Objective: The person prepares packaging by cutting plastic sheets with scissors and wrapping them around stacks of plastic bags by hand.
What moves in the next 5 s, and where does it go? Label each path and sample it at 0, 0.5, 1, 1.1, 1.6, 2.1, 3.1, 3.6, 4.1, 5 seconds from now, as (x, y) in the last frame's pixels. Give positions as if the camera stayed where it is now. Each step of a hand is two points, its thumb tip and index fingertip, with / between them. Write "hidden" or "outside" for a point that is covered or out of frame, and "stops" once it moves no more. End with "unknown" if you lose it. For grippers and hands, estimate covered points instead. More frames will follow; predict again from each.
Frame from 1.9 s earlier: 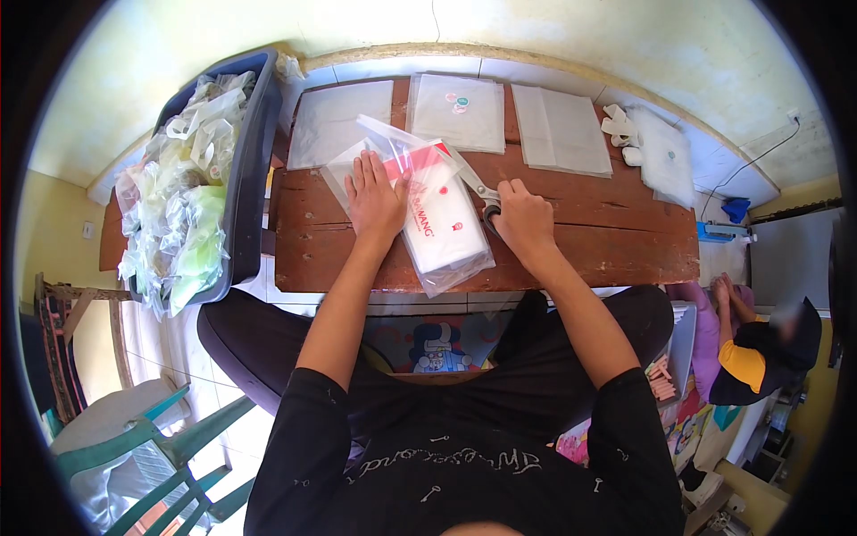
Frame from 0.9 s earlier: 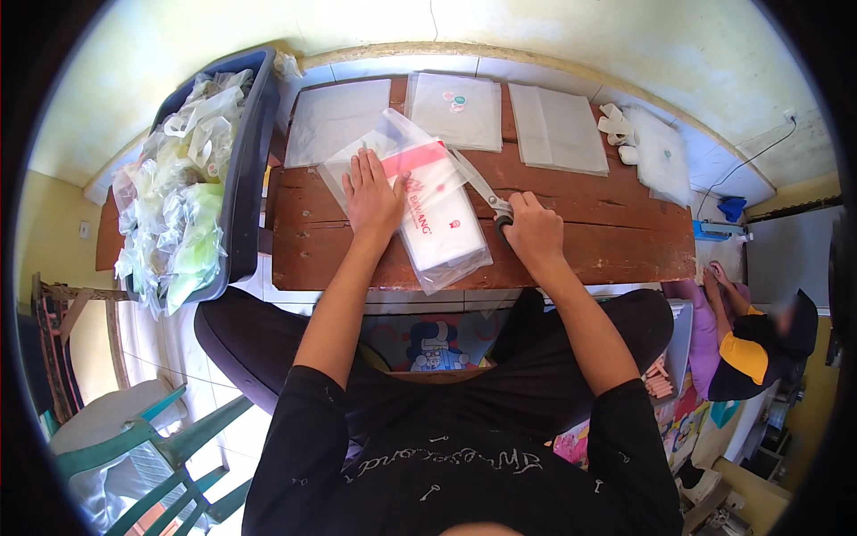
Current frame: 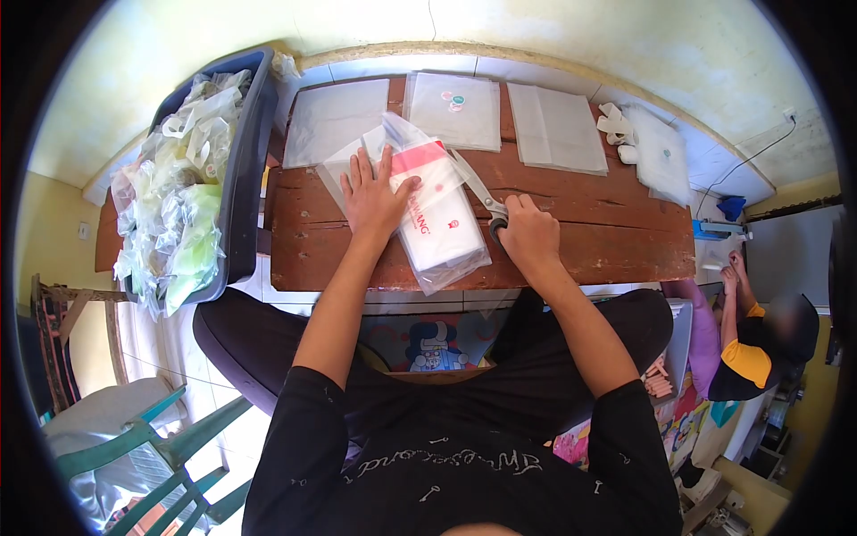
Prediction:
black-handled metal scissors: (490, 202) (480, 196) (487, 194) (481, 192) (469, 181) (470, 178) (477, 184) (475, 183) (476, 181) (470, 174)
right hand: (501, 225)/(513, 211) (491, 220)/(503, 205) (498, 215)/(511, 201) (497, 212)/(505, 199) (485, 200)/(495, 187) (489, 197)/(495, 185) (497, 206)/(504, 192) (497, 201)/(501, 188) (499, 198)/(502, 186) (491, 192)/(496, 180)

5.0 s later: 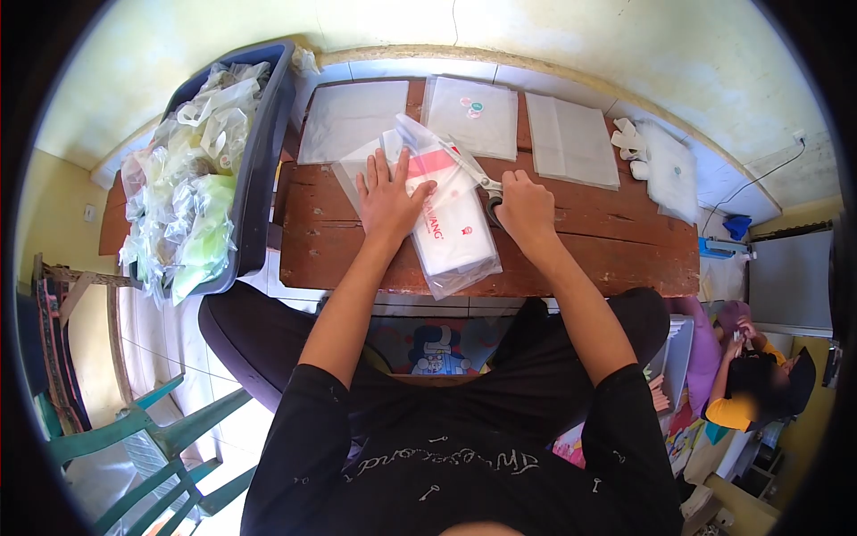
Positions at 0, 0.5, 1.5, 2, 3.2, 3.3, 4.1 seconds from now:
black-handled metal scissors: (486, 182) (489, 185) (477, 171) (472, 166) (456, 146) (456, 146) (449, 135)
right hand: (506, 201)/(512, 190) (507, 203)/(513, 191) (499, 189)/(501, 178) (501, 181)/(502, 172) (489, 162)/(492, 152) (492, 161)/(494, 154) (487, 148)/(488, 141)

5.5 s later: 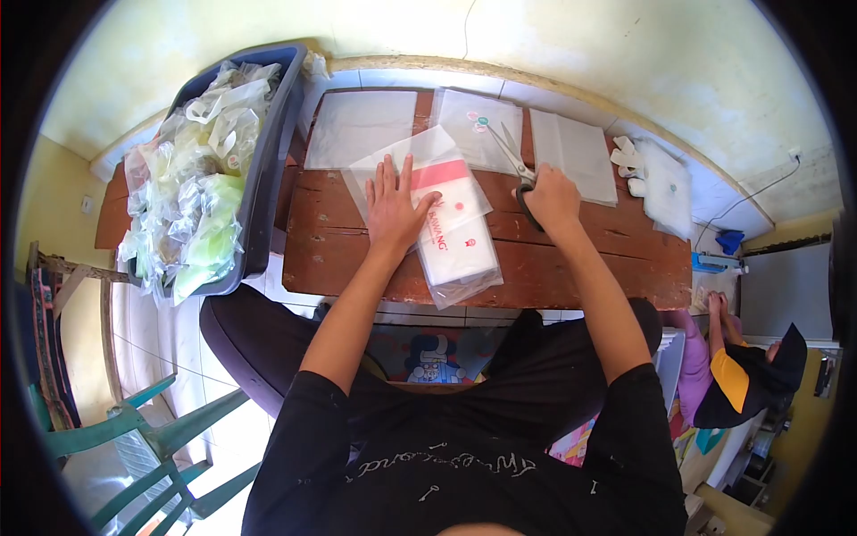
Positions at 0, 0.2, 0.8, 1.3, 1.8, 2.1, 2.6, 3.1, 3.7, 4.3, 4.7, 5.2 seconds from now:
black-handled metal scissors: (522, 172) (539, 204) (537, 221) (527, 217) stops
clear plastic sheet: (418, 186) (420, 188) (420, 188) (420, 188) (425, 186) (439, 187) (438, 237) (435, 219) (437, 215) (425, 207) (393, 164) (360, 132)
left hand: (436, 195)/(406, 156) (428, 190)/(401, 156) (421, 195)/(405, 169) (419, 261)/(427, 229) (440, 244)/(437, 208) (433, 213)/(427, 198) (396, 185)/(422, 180) (386, 184)/(392, 191) (394, 191)/(399, 196) (383, 184)/(386, 189) (353, 177)/(342, 150) (315, 130)/(314, 118)
right hand: (522, 189)/(542, 180) (526, 219)/(550, 209) (526, 235)/(541, 222) (495, 209)/(503, 204) (477, 188)/(477, 194) (461, 197)/(457, 195) (480, 191)/(473, 182) (487, 200)/(484, 195) (498, 183)/(497, 183) (483, 203)/(481, 202) (446, 147)/(444, 148) (397, 121)/(408, 104)

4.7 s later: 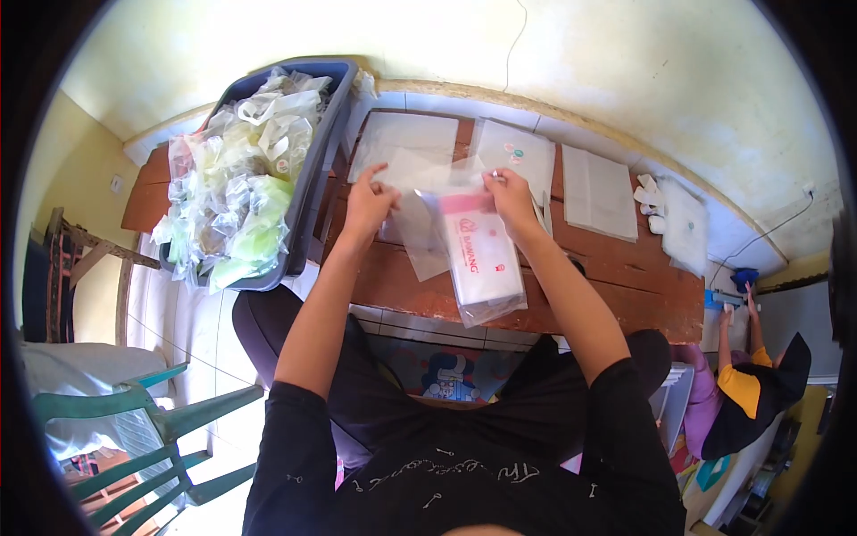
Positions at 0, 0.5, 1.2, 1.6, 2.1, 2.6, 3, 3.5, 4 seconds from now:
clear plastic sheet: (435, 188) (404, 153) (407, 149) stops
clear plastic sheet: (437, 218) (437, 218) (437, 218) (437, 218) (437, 218) (437, 218) (453, 212) (474, 214) (480, 191)
left hand: (397, 196)/(388, 169) (361, 146)/(361, 135) (360, 142)/(360, 138) (361, 142)/(360, 137) (453, 176)/(452, 169) (462, 271)/(467, 240) (460, 264)/(464, 253) (473, 241)/(474, 237) (428, 192)/(435, 189)
right hand: (485, 176)/(483, 177) (440, 147)/(451, 131) (446, 144)/(455, 134) (448, 143)/(457, 133) (496, 192)/(498, 185) (514, 250)/(517, 237) (506, 248)/(507, 235) (537, 217)/(533, 204) (515, 226)/(519, 209)

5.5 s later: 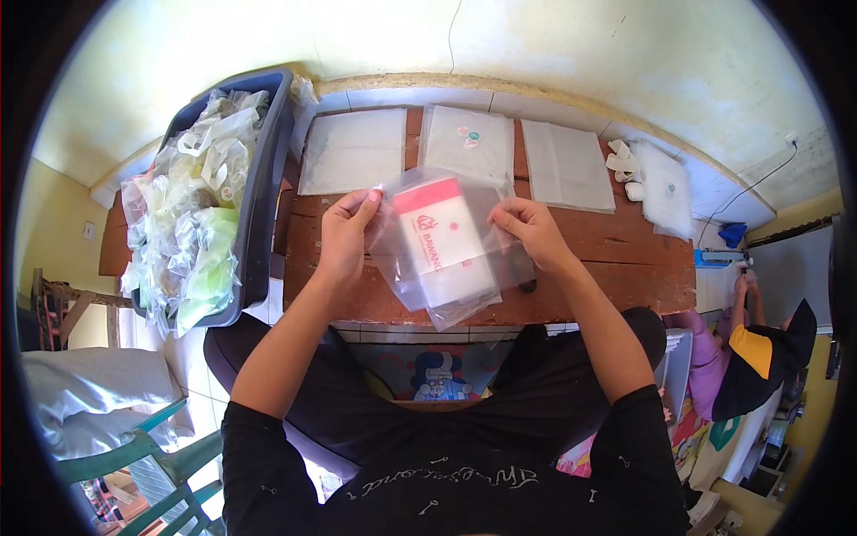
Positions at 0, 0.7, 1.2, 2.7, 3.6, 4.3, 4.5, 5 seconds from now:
clear plastic sheet: (443, 239) (444, 244) (439, 248) (439, 218) (466, 239) (474, 217) (498, 220) (549, 195)
left hand: (376, 192)/(386, 194) (390, 203)/(394, 209) (420, 230)/(413, 225) (395, 206)/(399, 212) (415, 236)/(417, 240) (418, 222)/(419, 223) (436, 216)/(434, 215) (508, 177)/(506, 161)
right hand: (493, 219)/(486, 224) (501, 206)/(499, 212) (469, 237)/(465, 207) (504, 241)/(503, 243) (515, 204)/(514, 189) (518, 215)/(513, 206) (543, 204)/(535, 193) (580, 187)/(575, 168)

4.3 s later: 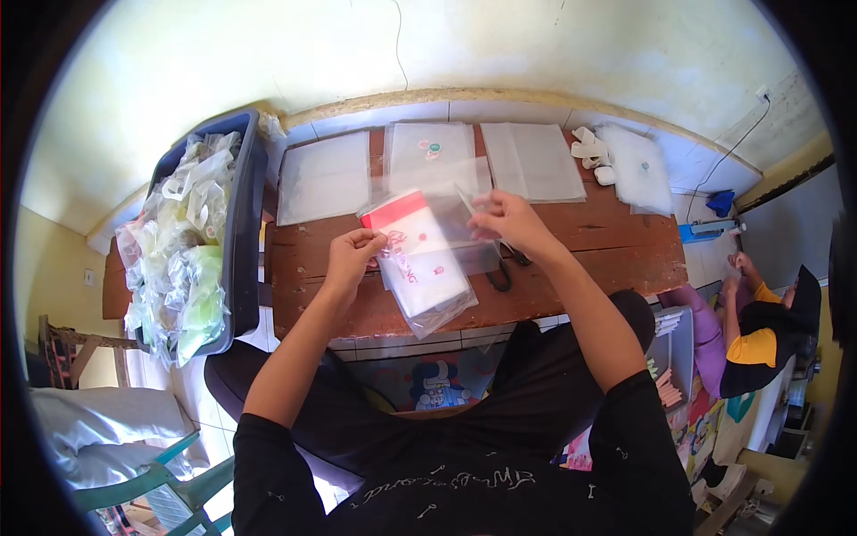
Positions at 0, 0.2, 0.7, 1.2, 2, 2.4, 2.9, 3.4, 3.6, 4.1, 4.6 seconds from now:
clear plastic sheet: (435, 225) (457, 225) (509, 193) (533, 164) stops
left hand: (384, 238)/(386, 239) (400, 230)/(398, 229) (466, 182)/(464, 167) (500, 174)/(483, 146) (506, 183)/(504, 173) (510, 187)/(507, 181) (503, 183)/(501, 174) (503, 178)/(495, 168) (503, 174)/(494, 164) (495, 166)/(489, 161) (504, 188)/(506, 177)
right hand: (477, 217)/(472, 209) (498, 202)/(491, 193) (542, 180)/(536, 162) (570, 174)/(572, 152) (584, 168)/(578, 158) (583, 171)/(574, 160) (580, 178)/(577, 165) (573, 174)/(578, 160) (568, 178)/(574, 162) (569, 165)/(573, 163) (576, 175)/(579, 159)

